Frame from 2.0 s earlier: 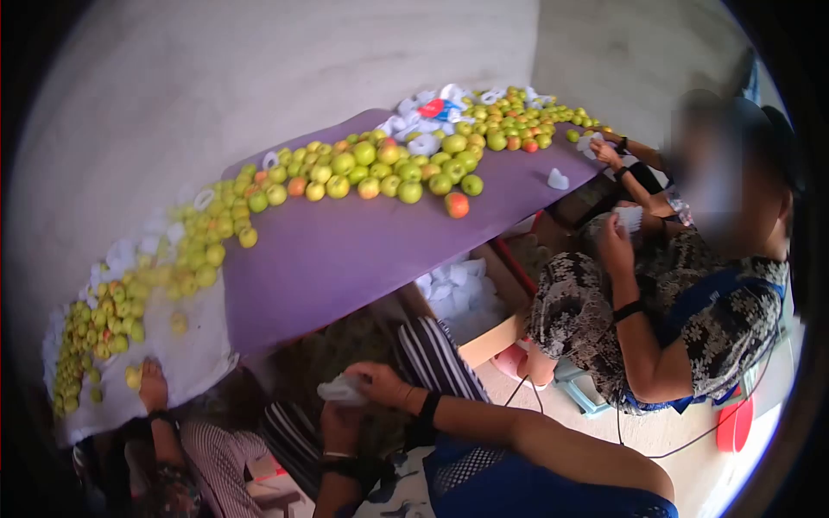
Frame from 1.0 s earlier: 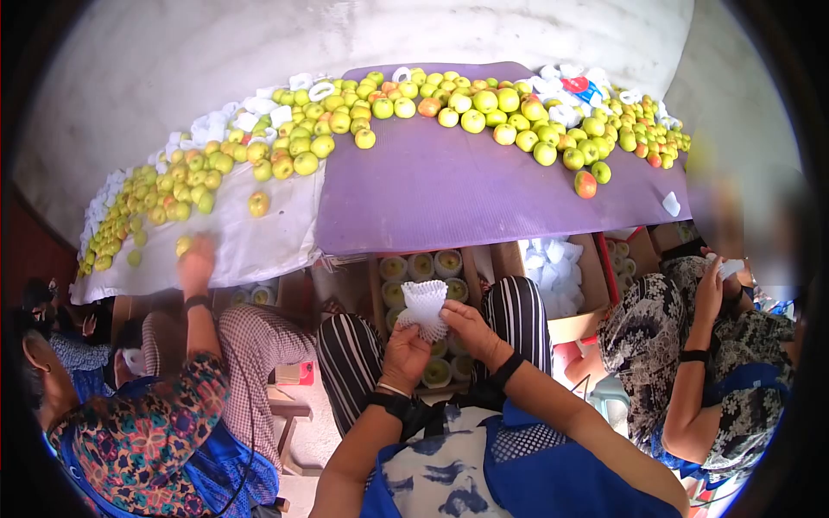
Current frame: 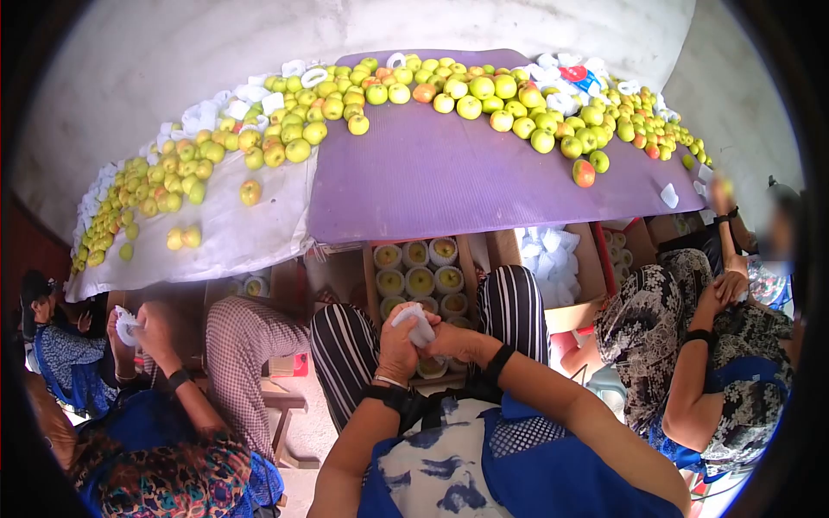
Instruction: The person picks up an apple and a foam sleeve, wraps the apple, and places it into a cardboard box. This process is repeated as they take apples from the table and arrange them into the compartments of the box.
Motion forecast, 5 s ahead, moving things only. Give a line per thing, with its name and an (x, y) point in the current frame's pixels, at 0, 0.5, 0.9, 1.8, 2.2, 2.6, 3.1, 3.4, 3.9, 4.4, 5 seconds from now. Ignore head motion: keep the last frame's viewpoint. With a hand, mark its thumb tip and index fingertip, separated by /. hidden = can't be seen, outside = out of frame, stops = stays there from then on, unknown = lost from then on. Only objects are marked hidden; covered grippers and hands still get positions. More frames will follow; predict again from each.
white foam net sleeve: (416, 324) (407, 339) hidden hidden (414, 322) (402, 313) (414, 312) (412, 315) (429, 318) stops
red-blushed green apple: (583, 172) (583, 172) (583, 172) (583, 172) (583, 172) (583, 172) (583, 172) (583, 172) (583, 172) (583, 175) (554, 177)
left hand: (414, 311)/(421, 306) (397, 312)/(404, 332) (410, 315)/(412, 342) (401, 315)/(413, 336) (408, 315)/(412, 311) (397, 315)/(397, 310) (406, 318)/(411, 317) (410, 322)/(413, 323) (410, 317)/(411, 316) stops
right hand: (419, 354)/(410, 345) (393, 358)/(385, 347) (401, 352)/(402, 345) (410, 345)/(414, 341) (412, 347)/(416, 333) (416, 326)/(416, 315) (416, 325)/(419, 319) (413, 328)/(415, 317) (548, 190)/(557, 184) (595, 161)/(602, 168) (548, 190)/(563, 164)

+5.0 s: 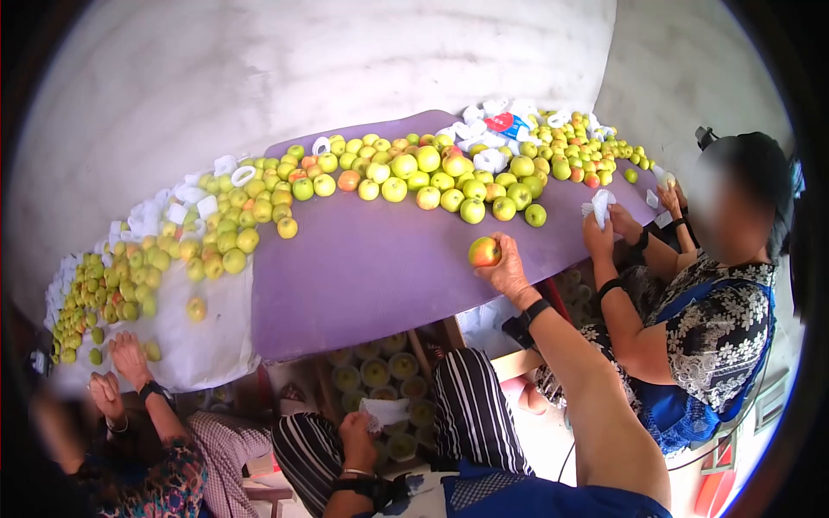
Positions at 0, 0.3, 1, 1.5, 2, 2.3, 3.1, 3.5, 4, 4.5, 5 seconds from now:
white foam net sleeve: (385, 412) (379, 415) (361, 411) (369, 420) (369, 409) (369, 410) (369, 417) (365, 413) (363, 410) (368, 414) (371, 419)
red-blushed green apple: (484, 253) (449, 318) (374, 433) (376, 409) (382, 403) (381, 407) (370, 416) (365, 415) (360, 415) (363, 418) (367, 423)
left hand: (363, 413)/(367, 412) (360, 416)/(364, 416) (359, 415)/(357, 418) (370, 418)/(367, 418) (366, 421)/(363, 420) (368, 425)/(364, 421) (366, 424)/(354, 408) (366, 422)/(350, 409) (363, 418)/(354, 404) stops
right hand: (480, 269)/(492, 238) (484, 313)/(441, 304) (384, 438)/(366, 421) (383, 407)/(369, 405) (377, 421)/(378, 396) (382, 422)/(382, 389) (386, 404)/(384, 400) (383, 407)/(383, 404) (381, 425)/(373, 420) (388, 394)/(394, 394) (381, 403)/(378, 401)

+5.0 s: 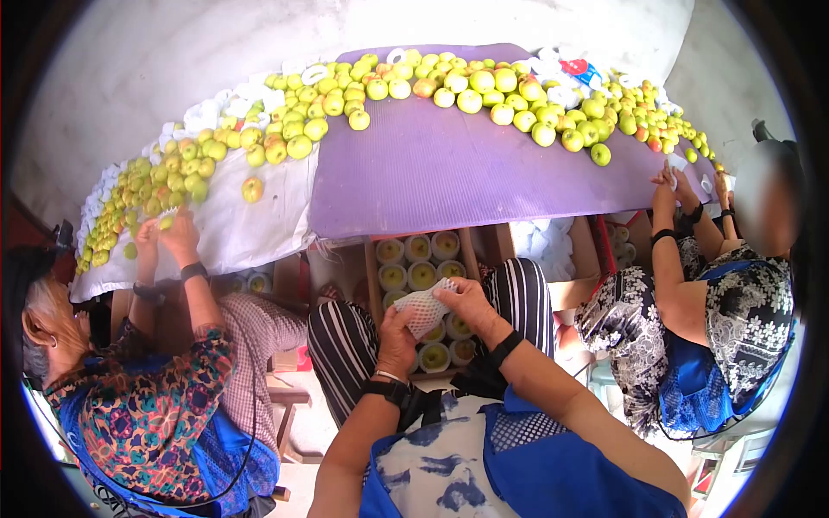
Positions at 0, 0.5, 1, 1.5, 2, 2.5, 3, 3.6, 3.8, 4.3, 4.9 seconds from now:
white foam net sleeve: (422, 310) (426, 309) (411, 305) (407, 301) (416, 306) (430, 312) (414, 311) (407, 321) (409, 333) (412, 327) (404, 357)
red-blushed green apple: (417, 313) (423, 312) (411, 306) (409, 297) (416, 302) (433, 310) (413, 307) (407, 318) (409, 332) (412, 327) (404, 355)
left hand: (408, 309)/(411, 298) (425, 310)/(419, 300) (407, 306)/(400, 293) (391, 301)/(406, 287) (390, 306)/(405, 285) (406, 299)/(424, 289) (389, 300)/(409, 286) (383, 304)/(406, 294) (384, 307)/(409, 304) (382, 301)/(415, 308) (339, 317)/(356, 317)
right hand: (435, 293)/(432, 292) (436, 296)/(433, 284) (423, 312)/(416, 303) (417, 331)/(412, 324) (442, 294)/(441, 278) (445, 284)/(440, 290) (438, 298)/(434, 292) (433, 317)/(431, 296) (430, 323)/(420, 305) (418, 326)/(408, 312) (404, 353)/(409, 344)

